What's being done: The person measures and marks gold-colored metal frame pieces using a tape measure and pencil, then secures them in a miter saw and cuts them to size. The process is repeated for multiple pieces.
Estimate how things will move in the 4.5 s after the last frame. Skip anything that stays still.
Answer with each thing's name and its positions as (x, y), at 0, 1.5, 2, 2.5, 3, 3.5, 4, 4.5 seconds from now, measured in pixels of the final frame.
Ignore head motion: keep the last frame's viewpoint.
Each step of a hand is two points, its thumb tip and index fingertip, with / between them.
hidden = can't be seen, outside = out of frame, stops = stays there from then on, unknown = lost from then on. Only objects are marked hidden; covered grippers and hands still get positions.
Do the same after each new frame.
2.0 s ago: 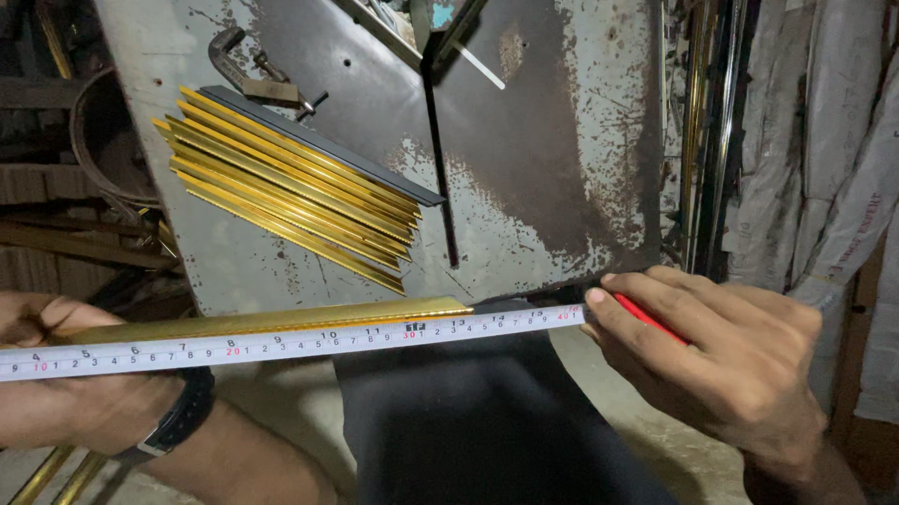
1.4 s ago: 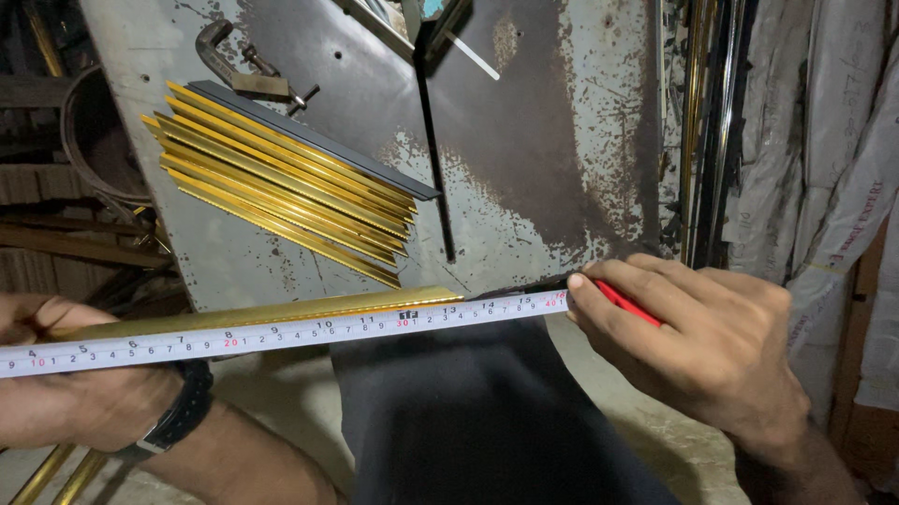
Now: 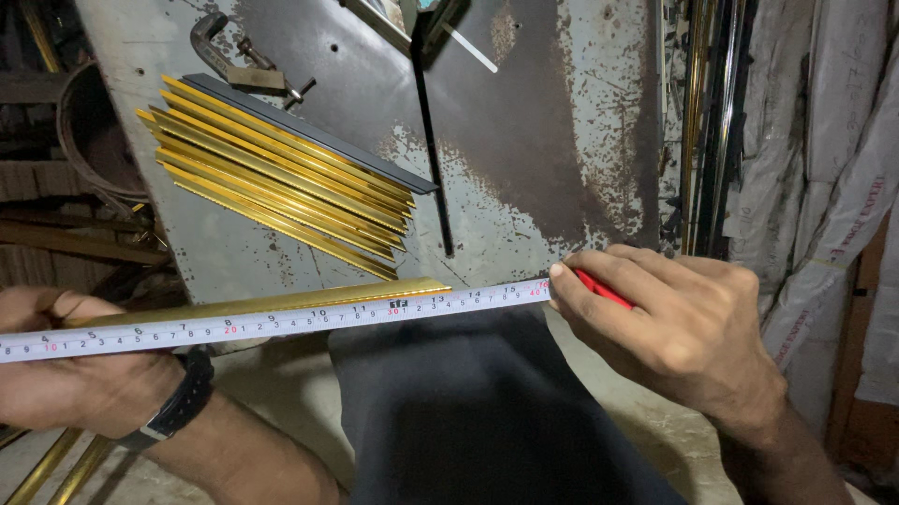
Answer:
gold frame moulding strip: (232, 307) (235, 303) (234, 305) (235, 303) (238, 301) (283, 267) (346, 226) (546, 89)
red tape measure: (600, 289) (585, 279) (583, 281) (578, 281) (572, 279) (595, 279) (574, 248) (553, 218)
left hand: (34, 301)/(71, 295) outside/(6, 338) outside/(6, 335) outside/(15, 339) outside/(25, 339) (155, 215)/(198, 228) (310, 224)/(336, 207) (257, 259)/(219, 271)
right hand: (555, 302)/(559, 280) (548, 298)/(547, 274) (544, 303)/(545, 276) (542, 306)/(543, 278) (539, 308)/(541, 276) (557, 308)/(574, 208) (516, 232)/(527, 191) (516, 107)/(510, 94)

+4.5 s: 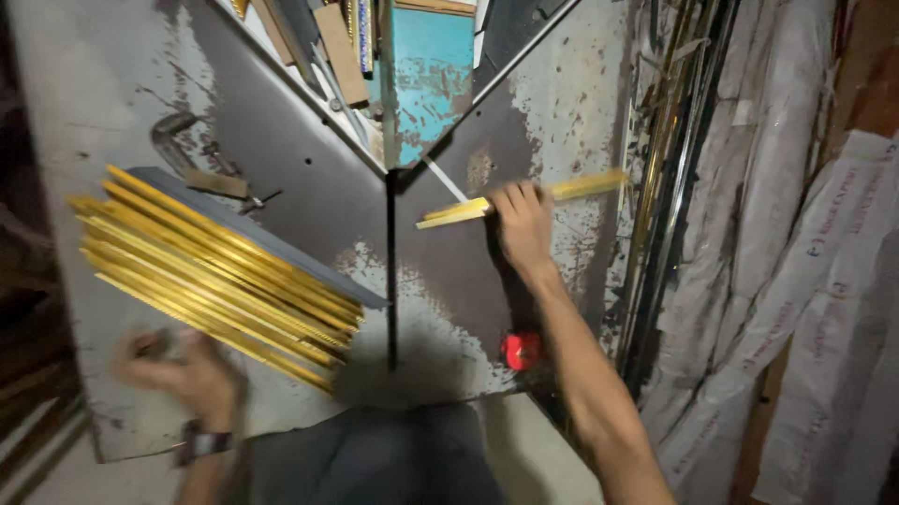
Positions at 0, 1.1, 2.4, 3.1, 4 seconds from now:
gold frame moulding strip: (523, 199) (459, 143) (433, 158) (437, 157) (454, 163)
left hand: (198, 326)/(153, 329) (134, 353)/(87, 374) (114, 361)/(46, 384) (121, 360)/(56, 381) (146, 353)/(94, 373)
right hand: (492, 208)/(488, 197) (421, 185)/(485, 119) (405, 189)/(458, 138) (415, 190)/(463, 139) (428, 195)/(486, 126)

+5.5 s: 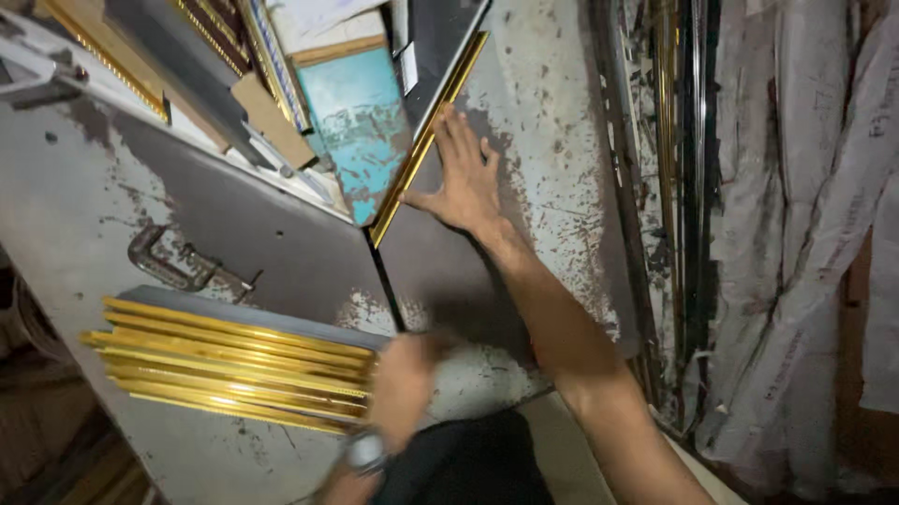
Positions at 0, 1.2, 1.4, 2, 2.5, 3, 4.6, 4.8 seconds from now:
gold frame moulding strip: (430, 137) (426, 143) (425, 137) (480, 233) (96, 445) (165, 430) hidden hidden
small flat wooden block: (187, 300) (187, 300) (187, 300) (370, 298) (493, 296) (305, 133) (544, 45) outside
left hand: (423, 349)/(431, 336) (441, 82)/(441, 56) (437, 83)/(439, 53) (506, 279)/(480, 238) (154, 461)/(128, 474) (178, 436)/(165, 456) unknown
right hand: (404, 204)/(443, 117) (413, 174)/(450, 115) (410, 189)/(441, 127) (475, 252)/(464, 232) (509, 304)/(495, 280) (354, 153)/(352, 120) (571, 34)/(560, 20) outside

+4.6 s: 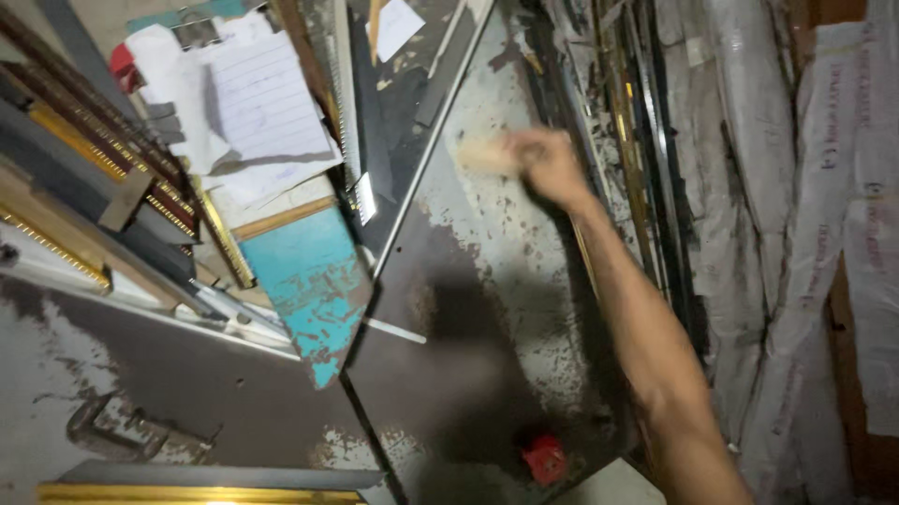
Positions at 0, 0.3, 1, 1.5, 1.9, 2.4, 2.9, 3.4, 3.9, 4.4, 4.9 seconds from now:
gold frame moulding strip: hidden hidden (446, 358) (412, 229) (411, 233) (395, 231) (392, 237) (396, 236) (410, 239) (405, 234) (402, 237)
small flat wooden block: (492, 157) (510, 105) (463, 357) stops
right hand: (520, 128)/(508, 116) (520, 91)/(525, 85) (447, 352)/(447, 358) (408, 243)/(423, 197) (396, 285)/(423, 205) (373, 285)/(408, 199) (372, 283)/(410, 198) (376, 286)/(412, 202) (395, 293)/(421, 209) (389, 292)/(419, 207) (383, 289)/(417, 205)

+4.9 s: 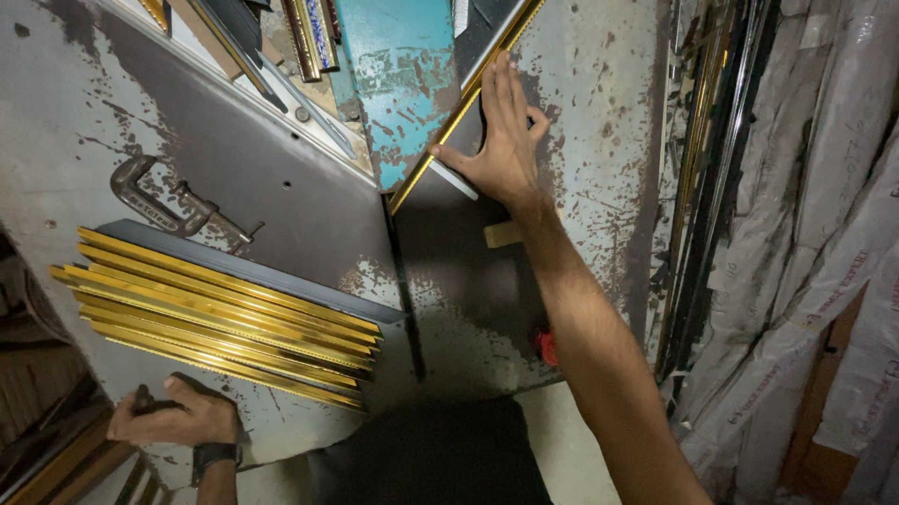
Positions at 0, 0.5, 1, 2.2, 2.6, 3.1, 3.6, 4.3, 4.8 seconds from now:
gold frame moulding strip: (469, 101) (472, 98) (460, 95) (406, 117) (422, 119) (420, 138) (421, 148) stops
small flat wooden block: (513, 233) (513, 233) (513, 233) (513, 233) (556, 163) outside outside outside outside
left hand: (165, 372)/(136, 390) (169, 368)/(134, 388) (161, 364)/(128, 379) (456, 85)/(467, 59) (460, 92)/(468, 62) (463, 98)/(473, 67) (463, 104)/(470, 78) stops
right hand: (434, 156)/(495, 66) (435, 156)/(496, 66) (431, 152)/(487, 62) (511, 214)/(516, 170) (545, 183)/(547, 179) (595, 22)/outside outside outside outside

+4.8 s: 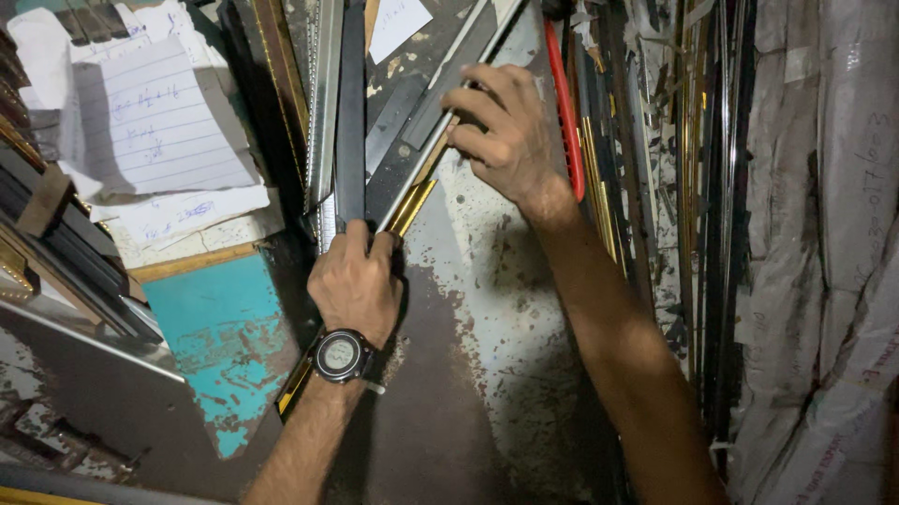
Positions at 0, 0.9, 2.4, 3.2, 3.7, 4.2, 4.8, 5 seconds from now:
gold frame moulding strip: (357, 297) (385, 259) (451, 411) (463, 410) stops
small flat wooden block: (441, 146) (446, 121) (445, 134) (465, 96) hidden hidden (468, 117) (463, 121)
metal C-clamp: (49, 442) (49, 442) (49, 442) (49, 442) (61, 382) (79, 391) (537, 141) (523, 146)
left hand: (384, 269)/(387, 246) (416, 197)/(412, 200) (490, 377)/(484, 353) (457, 122)/(457, 112) (509, 111)/(509, 104) (525, 117)/(525, 110) (469, 167)/(460, 141) (454, 165)/(444, 139)
right hand: (458, 119)/(455, 130) (471, 95)/(459, 89) (472, 102)/(457, 97) (464, 86)/(465, 73) (111, 419)/(112, 415) (111, 423)/(92, 397) (534, 168)/(532, 158) (532, 149)/(538, 130)

